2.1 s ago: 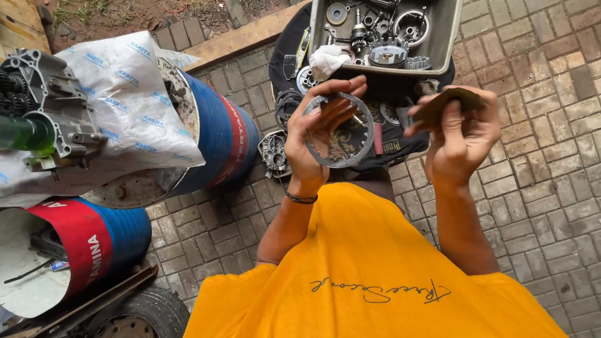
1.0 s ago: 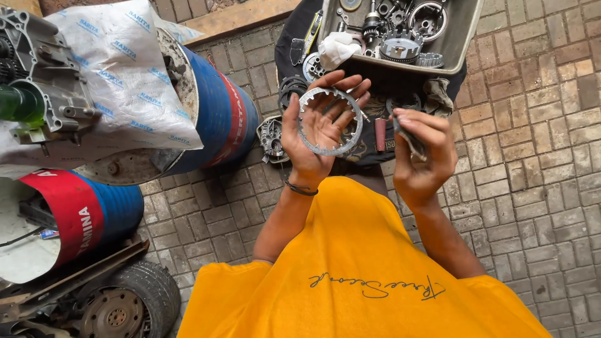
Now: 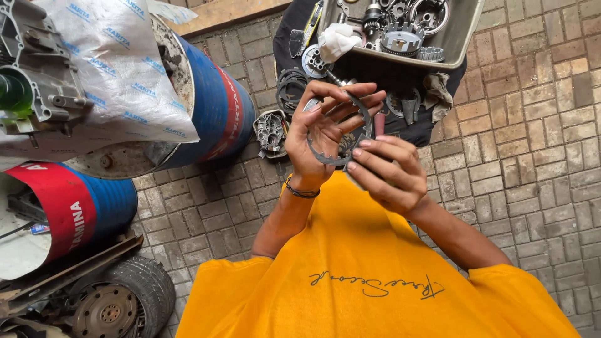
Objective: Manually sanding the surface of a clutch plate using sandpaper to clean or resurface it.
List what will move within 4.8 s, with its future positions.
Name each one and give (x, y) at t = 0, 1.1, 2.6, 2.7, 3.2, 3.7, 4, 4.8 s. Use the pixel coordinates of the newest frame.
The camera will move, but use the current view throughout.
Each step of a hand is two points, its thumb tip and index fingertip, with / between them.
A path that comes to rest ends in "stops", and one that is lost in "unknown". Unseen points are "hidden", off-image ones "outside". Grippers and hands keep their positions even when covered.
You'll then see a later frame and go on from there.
toothed steel clutch plate: (337, 127) (338, 124) (349, 127) (346, 129) (347, 131) (347, 134) (344, 116) (341, 114)
folded dark gray sandpaper: (359, 170) (366, 157) (365, 175) (377, 164) (388, 149) (406, 131) (387, 132) (372, 142)
left hand: (314, 105)/(337, 98) (319, 104)/(340, 94) (330, 107)/(351, 96) (328, 110)/(347, 98) (331, 109)/(352, 101) (333, 106)/(363, 99) (291, 92)/(336, 51) (300, 94)/(330, 82)
right hand: (360, 176)/(344, 168) (369, 162)/(350, 152) (360, 183)/(351, 178) (381, 156)/(367, 153) (385, 155)/(369, 149) (394, 129)/(393, 113) (379, 131)/(379, 124) (377, 143)/(358, 135)

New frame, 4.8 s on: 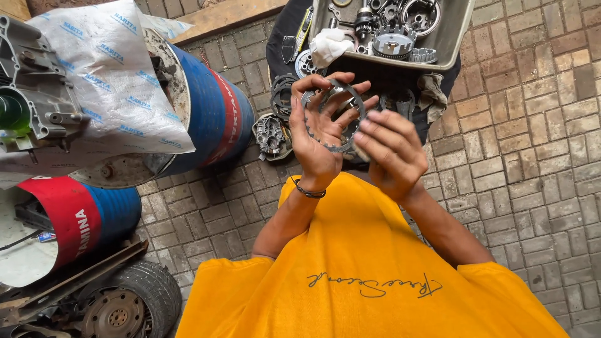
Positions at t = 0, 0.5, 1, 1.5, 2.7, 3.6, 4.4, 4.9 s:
folded dark gray sandpaper: (364, 144) (358, 161) (357, 168) (357, 164) (366, 159) (357, 164) (373, 144) (413, 125)
left hand: (292, 97)/(322, 85) (298, 97)/(327, 85) (300, 100)/(330, 90) (297, 101)/(328, 89) (300, 105)/(333, 92) (301, 103)/(332, 92) (300, 109)/(323, 96) (288, 92)/(330, 80)
right hand: (369, 144)/(351, 137) (358, 163)/(346, 156) (356, 176)/(343, 169) (355, 171)/(343, 162) (363, 158)/(352, 152) (358, 171)/(345, 165) (379, 142)/(359, 134) (412, 126)/(415, 110)

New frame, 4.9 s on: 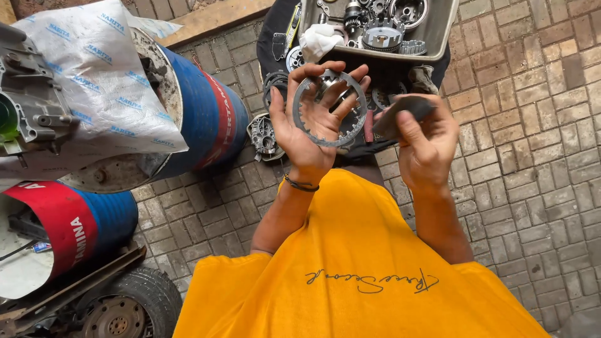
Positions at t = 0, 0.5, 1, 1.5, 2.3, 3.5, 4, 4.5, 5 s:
folded dark gray sandpaper: (402, 116) (355, 135) (347, 144) (354, 141) (358, 134) (380, 113) (377, 119) (356, 140) (349, 153)
left hand: (275, 87)/(317, 73) (309, 113)/(306, 76) (278, 88)/(310, 67) (285, 97)/(305, 85) (282, 108)/(299, 98) (293, 83)/(330, 56) (306, 107)/(314, 80) (278, 92)/(293, 80) (268, 110)/(283, 85)
right hand: (401, 118)/(403, 101) (354, 131)/(356, 122) (339, 145)/(336, 143) (350, 145)/(344, 141) (347, 143)/(345, 139) (379, 114)/(379, 112) (376, 112)/(377, 106) (348, 141)/(342, 134) (351, 152)/(338, 145)

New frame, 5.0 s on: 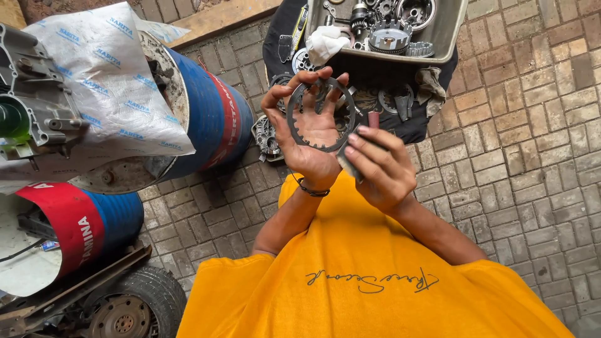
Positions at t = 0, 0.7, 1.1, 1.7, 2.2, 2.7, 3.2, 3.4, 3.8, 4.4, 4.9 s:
toothed steel clutch plate: (321, 115) (324, 117) (319, 116) (339, 115) (336, 113) (345, 109) (417, 88) (457, 90) (453, 107) (418, 77) (392, 89)
folded dark gray sandpaper: (352, 158) (352, 154) (382, 102) (375, 130) (361, 140) (369, 138) (430, 115) (465, 121) (461, 134) (435, 107) (408, 117)
dirty beige rag: (430, 89) (430, 89) (430, 89) (430, 89) (430, 89) (430, 89) (430, 89) (430, 89) (413, 92) (391, 94) (396, 100)
left hand: (272, 114)/(286, 90) (277, 116)/(294, 96) (262, 103)/(290, 81) (284, 88)/(334, 74) (290, 86)/(337, 78) (292, 79)/(349, 72) (343, 94)/(348, 86) (392, 105)/(397, 100) (405, 91)/(410, 85) (346, 93)/(367, 84) (364, 98)/(366, 93)
right hand: (354, 157)/(341, 150) (354, 152)/(340, 142) (384, 99)/(370, 97) (368, 124)/(372, 122) (353, 138)/(356, 139) (363, 132)/(361, 135) (432, 106)/(427, 110) (468, 111)/(463, 116) (463, 124)/(460, 129) (436, 98)/(431, 105) (407, 109)/(405, 115)

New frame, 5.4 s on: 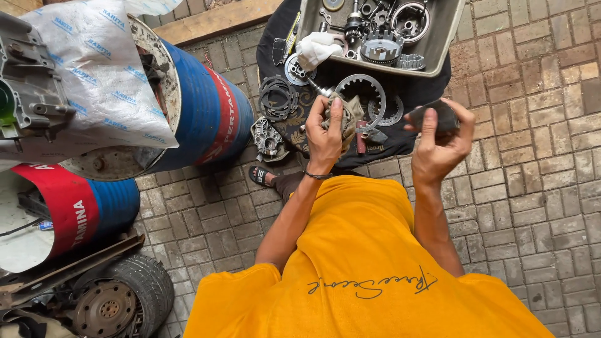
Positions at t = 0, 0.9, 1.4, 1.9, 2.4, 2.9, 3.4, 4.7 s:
toothed steel clutch plate: (359, 102) (366, 112) (358, 131) (356, 138) (350, 143) (344, 145) (346, 141) (342, 147)
folded dark gray sandpaper: (433, 117) (388, 142) (384, 156) (386, 149) (380, 156) (374, 160) (375, 156) (382, 144)
dirty beige rag: (344, 119) (354, 127) (345, 116) (334, 126) (325, 129) (317, 132) (319, 128) (338, 130)
left hand: (336, 100)/(342, 114) (327, 96)/(374, 95) (332, 95)/(371, 91) (334, 97)/(352, 100) (329, 100)/(345, 105) (328, 102)/(344, 107) (329, 100)/(342, 107) (311, 101)/(354, 102)
right hand: (433, 108)/(444, 98) (378, 135)/(371, 128) (377, 154)/(363, 147) (387, 156)/(375, 146) (379, 170)/(369, 144) (370, 179)/(362, 153) (372, 175)/(363, 149) (368, 146)/(372, 141)

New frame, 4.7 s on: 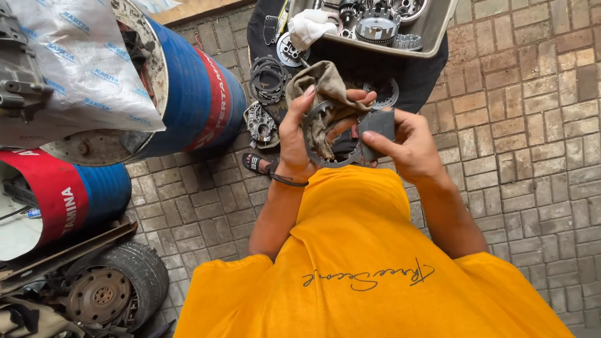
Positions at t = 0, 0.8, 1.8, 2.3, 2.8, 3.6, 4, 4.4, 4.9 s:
toothed steel clutch plate: (336, 135) (330, 127) (329, 127) (328, 125) (329, 124) (323, 121) (324, 113) (364, 107) (375, 93)
folded dark gray sandpaper: (377, 132) (387, 136) (370, 140) (373, 135) (372, 133) (417, 98) (357, 126) (391, 109) (359, 88)
dirty beige rag: (323, 100) (312, 97) (312, 99) (308, 99) (308, 98) (309, 94) (311, 94) (304, 117) (328, 129)
left hand: (304, 86)/(348, 87) (298, 91)/(346, 81) (301, 89)/(342, 82) (299, 95)/(340, 82) (297, 94)/(341, 81) (295, 89)/(339, 79) (287, 78)/(327, 66) (303, 101)/(291, 112) (328, 98)/(310, 74)
right hand: (363, 134)/(366, 129) (382, 126)/(383, 131) (359, 132)/(362, 142) (365, 121)/(366, 134) (362, 119)/(363, 132) (418, 78)/(414, 90) (338, 125)/(345, 122) (382, 105)/(389, 104) (354, 90)/(352, 78)

